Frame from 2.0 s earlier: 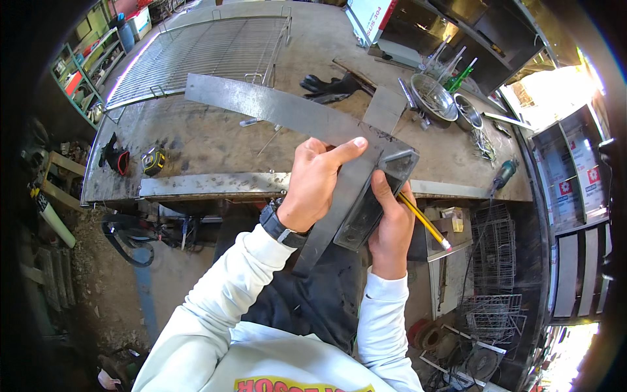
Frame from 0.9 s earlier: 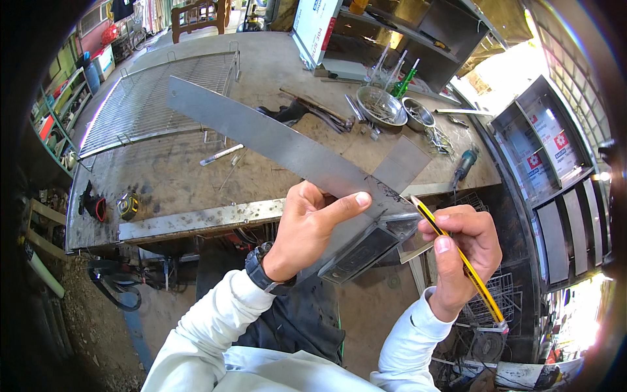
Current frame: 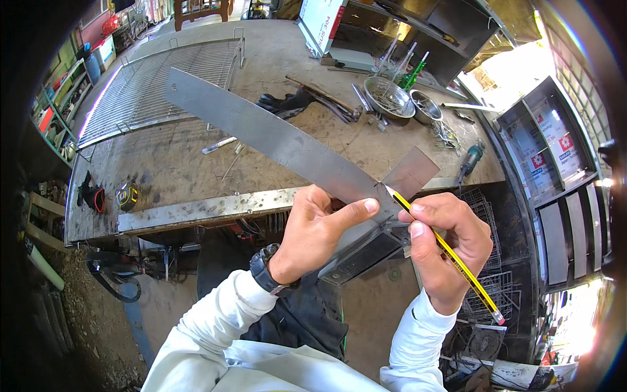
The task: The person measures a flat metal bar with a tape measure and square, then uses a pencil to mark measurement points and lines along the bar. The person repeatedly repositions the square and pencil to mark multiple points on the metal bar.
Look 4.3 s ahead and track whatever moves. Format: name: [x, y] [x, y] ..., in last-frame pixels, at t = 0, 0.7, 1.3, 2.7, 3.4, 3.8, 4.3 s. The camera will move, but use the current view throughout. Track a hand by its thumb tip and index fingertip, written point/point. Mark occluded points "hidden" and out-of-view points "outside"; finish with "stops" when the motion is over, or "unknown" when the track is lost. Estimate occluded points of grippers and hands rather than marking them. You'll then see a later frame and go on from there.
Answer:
steel try square: [304, 155] [303, 149] [338, 157] [399, 143] [372, 141] [281, 102] [281, 102]
flat metal bar: [345, 238] [322, 233] [321, 234] [228, 201] [219, 206] stops
yellow pencil: [444, 251] [468, 257] [396, 261] [442, 244] [429, 174] [352, 179] [296, 161]
left hand: [375, 201]/[376, 202] [350, 187]/[347, 193] [348, 191]/[341, 201] [228, 209]/[223, 190] [213, 157]/[212, 154] [114, 196]/[118, 191] [125, 183]/[117, 176]
right hand: [416, 228]/[418, 216] [440, 230]/[440, 223] [358, 223]/[361, 205] [439, 212]/[432, 208] [425, 162]/[429, 163] [337, 154]/[336, 148] [306, 163]/[301, 138]

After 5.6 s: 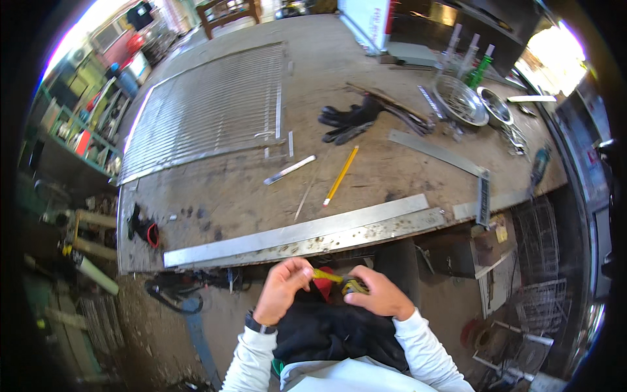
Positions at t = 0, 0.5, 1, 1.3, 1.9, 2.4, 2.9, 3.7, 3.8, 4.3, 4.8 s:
yellow and black tape measure: [354, 286] [411, 172] [397, 109] [399, 109] [397, 114] [396, 115] [399, 117] [397, 116] [397, 116] [395, 115] [386, 131]
left hand: [307, 268]/[310, 268] [260, 161]/[263, 150] [258, 128]/[262, 120] [262, 129]/[267, 126] [263, 127]/[268, 125] [263, 128]/[268, 124] [263, 128]/[268, 124] [261, 126]/[268, 125] [261, 126]/[268, 125] [260, 126]/[267, 124] [262, 144]/[260, 128]
right hand: [349, 298]/[350, 277] [416, 188]/[416, 161] [403, 121]/[403, 103] [406, 121]/[407, 102] [403, 127]/[406, 110] [403, 128]/[406, 110] [407, 131]/[404, 112] [404, 130]/[406, 111] [405, 130]/[406, 112] [403, 129]/[405, 112] [403, 140]/[403, 132]

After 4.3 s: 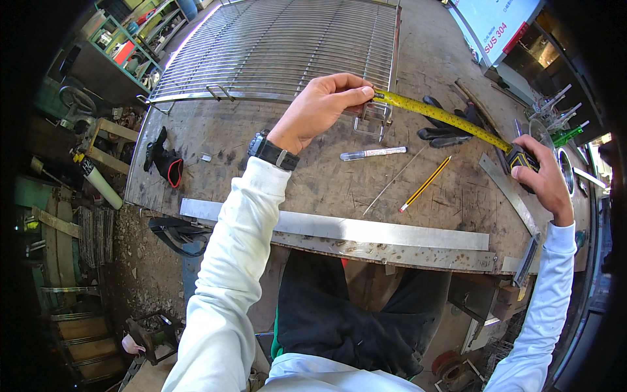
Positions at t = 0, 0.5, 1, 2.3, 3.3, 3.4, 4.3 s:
flat metal bar: [335, 228] [335, 228] [335, 228] [335, 228] [335, 228] [335, 228] [409, 236]
yellow and black tape measure: [522, 161] [509, 173] [509, 173] [513, 166] [504, 174] [503, 193] [510, 234]
left hand: [367, 90]/[372, 90] [366, 114]/[369, 92] [373, 128]/[369, 99] [369, 129]/[370, 97] [360, 131]/[359, 95] [333, 135]/[334, 104] [427, 248]/[433, 234]
right hand: [516, 174]/[519, 153] [511, 185]/[507, 170] [511, 180]/[506, 170] [515, 175]/[509, 164] [498, 179]/[502, 171] [493, 195]/[499, 188] [528, 255]/[538, 246]

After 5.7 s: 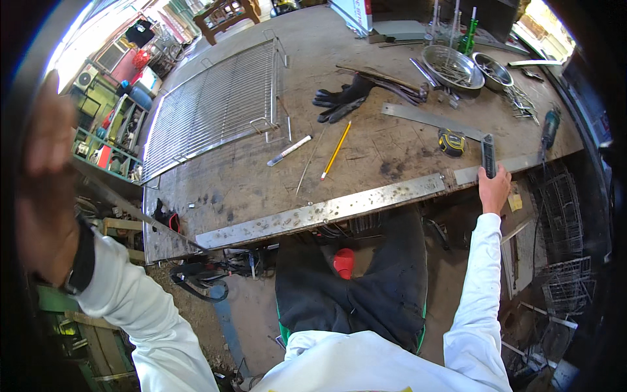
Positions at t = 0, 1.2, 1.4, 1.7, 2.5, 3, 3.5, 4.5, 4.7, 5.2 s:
steel try square: [446, 124] [371, 198] [375, 190] [376, 182] [369, 181] [356, 188] [354, 194] [364, 187] stops
flat metal bar: hidden [308, 213] [310, 214] [311, 213] [319, 210] [321, 210] [317, 214] [308, 221] [307, 221] [312, 221]
right hand: [485, 170]/[501, 168] [343, 269]/[342, 265] [338, 250]/[333, 242] [371, 240]/[366, 233] [379, 221]/[369, 216] [367, 224]/[359, 220] [364, 232]/[361, 223] [362, 238]/[358, 232] stops

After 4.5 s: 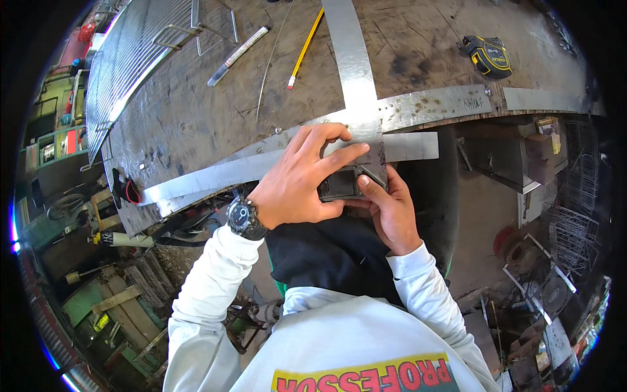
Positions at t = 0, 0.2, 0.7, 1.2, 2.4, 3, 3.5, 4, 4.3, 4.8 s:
flat metal bar: [274, 163] [273, 163] [281, 161] [278, 160] [284, 164] [284, 159] [283, 159] [279, 159] [278, 162] [287, 159]
yellow pencil: [306, 47] [306, 47] [306, 47] [306, 47] [441, 214] [418, 202] [450, 234] [467, 191] [435, 190] [442, 187]
left hand: [335, 198]/[369, 148] [339, 197]/[371, 149] [336, 196]/[371, 148] [340, 198]/[371, 147] [339, 203]/[370, 154] [340, 197]/[371, 149] [341, 195]/[371, 149] [344, 197]/[370, 147] [338, 197]/[367, 149] [345, 199]/[384, 157]
right hand: [364, 177]/[357, 163] [369, 174]/[362, 160] [369, 174]/[360, 159] [366, 180]/[358, 172] [443, 219]/[449, 196] [411, 201]/[414, 185] [440, 230]/[440, 224] [486, 167]/[460, 161] [432, 139]/[418, 157] [438, 138]/[426, 158]

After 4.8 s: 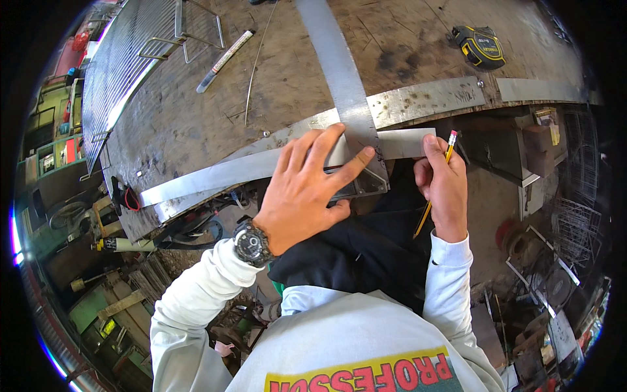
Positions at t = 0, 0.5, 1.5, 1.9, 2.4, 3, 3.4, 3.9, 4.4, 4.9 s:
steel try square: [350, 95] [357, 93] [358, 92] [357, 90] [358, 93] [359, 93] [359, 95] [358, 92] [356, 94] [366, 86]
flat metal bar: [276, 162] [280, 159] [283, 158] [282, 158] [284, 158] [284, 158] [284, 159] [285, 156] [304, 155] [307, 152]
yellow pencil: [435, 184] [449, 186] [449, 186] [449, 186] [487, 187] [400, 204] [421, 254] [466, 191] [471, 182] [505, 177]
right hand: [430, 134]/[418, 155] [447, 137]/[435, 158] [445, 136]/[435, 151] [446, 137]/[434, 152] [524, 165]/[480, 179] [398, 213]/[399, 189] [423, 252]/[418, 244] [447, 143]/[442, 156] [463, 143]/[463, 164] [504, 131]/[497, 151]

